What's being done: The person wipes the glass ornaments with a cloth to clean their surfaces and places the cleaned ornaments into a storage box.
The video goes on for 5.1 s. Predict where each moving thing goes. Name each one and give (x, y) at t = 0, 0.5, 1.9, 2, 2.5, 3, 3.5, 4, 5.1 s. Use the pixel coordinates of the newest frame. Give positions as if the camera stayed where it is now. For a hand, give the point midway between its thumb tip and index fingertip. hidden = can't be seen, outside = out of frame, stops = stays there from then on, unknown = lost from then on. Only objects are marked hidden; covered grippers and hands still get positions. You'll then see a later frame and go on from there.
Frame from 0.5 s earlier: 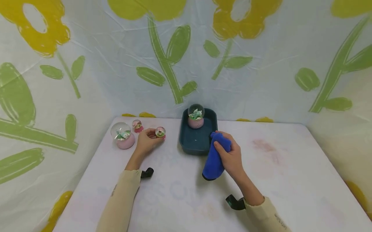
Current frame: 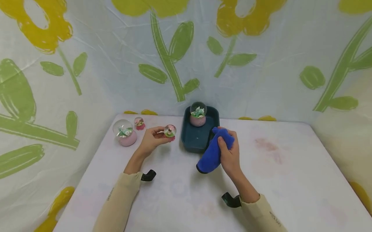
blue cleaning cloth: (213, 151) (204, 152) (206, 158) (202, 162) (199, 163) (201, 160) (198, 165) (204, 161) (203, 165)
small snow globe with bright pink base: (169, 132) (184, 142) (195, 154) (193, 153) (192, 155) (193, 152) (190, 157) (194, 158) (192, 162)
left hand: (176, 136) (188, 144) (202, 153) (202, 154) (203, 154) (203, 154) (200, 158) (203, 159) (203, 164)
right hand: (226, 135) (215, 137) (214, 145) (211, 145) (206, 149) (207, 150) (203, 151) (206, 161) (205, 160)

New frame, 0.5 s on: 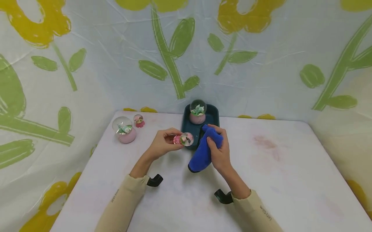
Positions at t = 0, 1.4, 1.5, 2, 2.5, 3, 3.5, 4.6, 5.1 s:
blue cleaning cloth: (204, 150) (206, 155) (202, 159) (199, 160) (202, 157) (198, 162) (204, 158) (203, 162) (202, 161)
small snow globe with bright pink base: (184, 139) (196, 151) (194, 150) (193, 151) (194, 149) (191, 153) (195, 154) (192, 158) (192, 156)
left hand: (188, 142) (202, 151) (202, 151) (203, 152) (204, 151) (200, 155) (204, 156) (203, 161) (201, 159)
right hand: (215, 134) (214, 142) (211, 142) (207, 146) (208, 147) (203, 148) (206, 158) (205, 157) (203, 158)

